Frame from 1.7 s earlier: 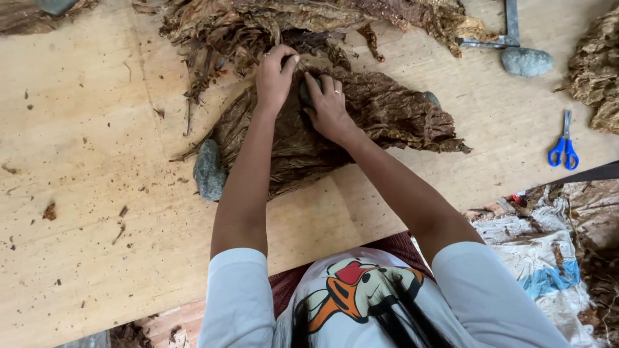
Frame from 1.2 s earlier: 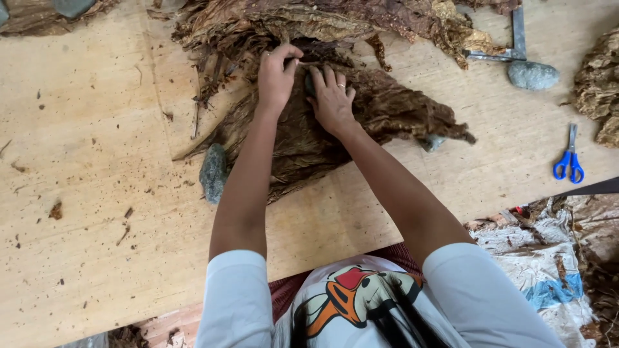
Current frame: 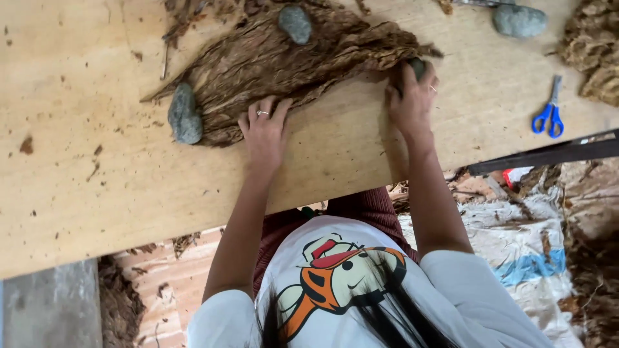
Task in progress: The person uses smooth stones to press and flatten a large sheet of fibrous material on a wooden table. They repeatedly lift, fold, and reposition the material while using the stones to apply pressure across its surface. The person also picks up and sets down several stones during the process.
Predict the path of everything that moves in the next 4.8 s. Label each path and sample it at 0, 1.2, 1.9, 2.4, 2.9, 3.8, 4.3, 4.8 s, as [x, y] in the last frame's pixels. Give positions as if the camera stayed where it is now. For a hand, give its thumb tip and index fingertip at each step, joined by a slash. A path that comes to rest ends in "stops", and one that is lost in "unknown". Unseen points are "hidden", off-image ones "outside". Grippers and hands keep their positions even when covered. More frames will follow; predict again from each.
pointed grey-green stone: [415, 70] [312, 98] [312, 98] [312, 98] [309, 100] [317, 138] stops
broad brown tobacco leaf: [285, 70] [284, 84] [283, 112] [292, 103] [275, 109] [302, 94] [294, 95] [320, 91]
left hand: [285, 121]/[288, 103] [303, 130]/[296, 130] [253, 181]/[258, 178] [288, 175]/[278, 178] [322, 200]/[327, 168] [353, 179]/[358, 146] [386, 115]/[385, 104] [402, 125]/[409, 125]
right hand: [387, 90]/[402, 65] [334, 134]/[335, 99] [355, 148]/[350, 151] [348, 163]/[352, 161] [302, 123]/[308, 85] [419, 56]/[438, 38] [403, 37]/[411, 32] [420, 39]/[439, 36]

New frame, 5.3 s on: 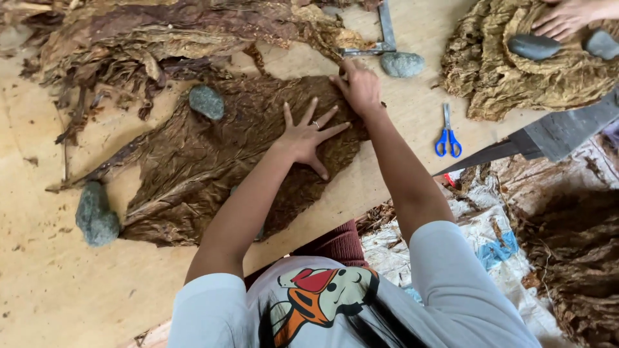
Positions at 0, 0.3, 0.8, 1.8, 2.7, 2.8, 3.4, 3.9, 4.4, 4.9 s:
elongated knobbly grey stone: [97, 215] [97, 215] [97, 215] [97, 215] [97, 215] [97, 215] [83, 191] [51, 208] [166, 170] [151, 174]
oval light grey stone: [402, 65] [402, 65] [396, 66] [351, 105] [341, 112] stops
broad brown tobacco leaf: [242, 159] [244, 157] [255, 156] [234, 159] [193, 184] [193, 184] [193, 184] [193, 184] [203, 178] [205, 180]
left hand: [327, 181]/[348, 125] [330, 179]/[344, 124] [330, 181]/[353, 123] [331, 181]/[344, 126] [109, 182]/[124, 156] [48, 199]/[64, 176] outside outside [139, 187]/[131, 176] [142, 193]/[137, 181]
right hand: [330, 76]/[342, 69] [338, 114]/[339, 97] [396, 64]/[400, 46] [336, 113]/[363, 100] [265, 138]/[262, 112] [217, 172]/[205, 163] [74, 245]/[70, 208] [21, 214]/[35, 171] [151, 178]/[157, 140] [154, 199]/[132, 156]

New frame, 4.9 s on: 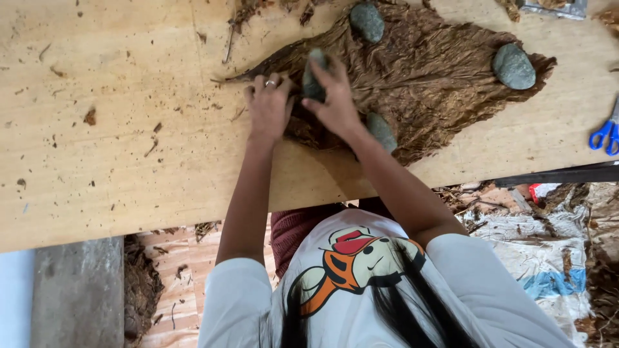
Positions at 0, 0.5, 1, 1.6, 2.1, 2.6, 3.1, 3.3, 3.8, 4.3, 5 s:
elongated knobbly grey stone: [314, 77] [303, 85] [319, 93] [319, 93] [305, 85] [304, 87] [270, 87] [267, 87] [276, 92] stops
broad brown tobacco leaf: [401, 85] [405, 76] [408, 76] [398, 78] [381, 79] [382, 81] [396, 83] [400, 87] [366, 105] [365, 114] [387, 92]
left hand: [290, 97]/[291, 83] [283, 130]/[274, 114] [350, 24]/[341, 14] [314, 28]/[305, 23] [286, 49]/[284, 35] [268, 116]/[269, 82] [254, 109]/[249, 97] [247, 111]/[249, 100] [334, 164]/[335, 141] [321, 167]/[335, 158] [329, 172]/[342, 173]
right hand: [307, 103]/[311, 54] [293, 121]/[293, 71] [365, 39]/[370, 5] [368, 27]/[369, 1] [304, 110]/[304, 71] [303, 115]/[303, 76] [264, 113]/[273, 81] [259, 119]/[266, 85] [374, 135]/[389, 107] [390, 134]/[397, 112] [386, 174]/[400, 137]

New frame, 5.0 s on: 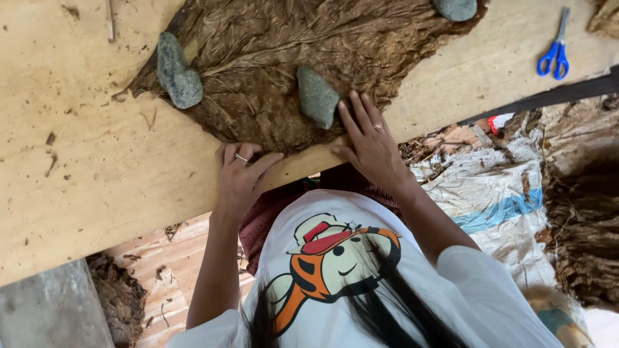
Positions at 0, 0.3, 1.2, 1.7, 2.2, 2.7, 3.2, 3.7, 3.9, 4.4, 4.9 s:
pointed grey-green stone: [317, 97] [317, 97] [313, 90] [317, 115] stops
broad brown tobacco leaf: [305, 56] [308, 51] [318, 44] [318, 51] [320, 49] [312, 48] [318, 49] stops
left hand: [267, 158]/[279, 156] [265, 162]/[281, 148] [328, 179]/[320, 153] [328, 181]/[325, 159] [374, 141]/[375, 110] [375, 159]/[378, 132] [311, 158]/[288, 112] [308, 157]/[289, 116] [309, 157]/[289, 116] [312, 158]/[293, 119] [308, 162]/[292, 119]
right hand: [329, 148]/[338, 103] [343, 161]/[333, 137] [299, 110]/[308, 76] [356, 95]/[362, 66] [375, 116]/[384, 71] [332, 13]/outside outside [297, 133]/[284, 97] [295, 136]/[285, 99] [296, 140]/[287, 102] [301, 146]/[291, 91]

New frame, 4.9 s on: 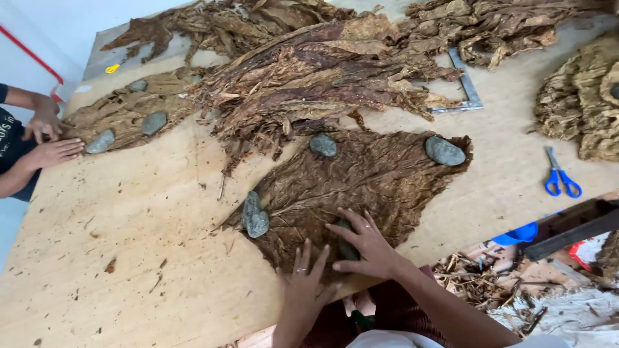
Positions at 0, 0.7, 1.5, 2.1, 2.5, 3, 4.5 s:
long folded tobacco leaf: hidden [340, 89] [331, 90] [347, 163] [327, 186] [327, 192] [319, 196]
left hand: [341, 280]/[328, 245] [277, 102]/[273, 88] [263, 71]/[261, 71] [301, 220]/[296, 211] [290, 234]/[283, 214] [276, 244]/[277, 225] [319, 170]/[322, 167]
right hand: [333, 265]/[326, 225] [340, 254]/[329, 225] [345, 269]/[333, 226] [383, 152]/[379, 146] [360, 166]/[357, 154] [347, 176]/[347, 172] [395, 173]/[402, 161]

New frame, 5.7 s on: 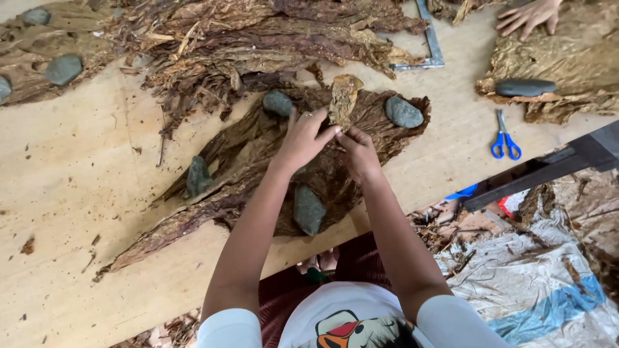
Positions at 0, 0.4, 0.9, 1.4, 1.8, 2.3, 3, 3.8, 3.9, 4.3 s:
oval light grey stone: [403, 112] [403, 112] [403, 112] [403, 112] [403, 112] [403, 112] [403, 112] [423, 112] stops
long folded tobacco leaf: [242, 189] [247, 199] [247, 201] [260, 191] [284, 177] [291, 178] [285, 182] [293, 162] stops
left hand: [338, 128]/[329, 119] [336, 126]/[333, 116] [328, 125]/[325, 119] [318, 110]/[318, 114] [315, 99]/[317, 109] [331, 100]/[332, 102] [350, 93]/[348, 96] [388, 118]/[384, 102] [391, 113]/[385, 101] [394, 138]/[384, 104]
right hand: [336, 131]/[337, 136] [336, 122]/[361, 105] [355, 120]/[359, 107] [362, 130]/[358, 141] [374, 130]/[375, 129] [410, 132]/[366, 126] [395, 111]/[394, 109] [421, 106]/[420, 100] [411, 113]/[414, 100] [406, 126]/[419, 103]

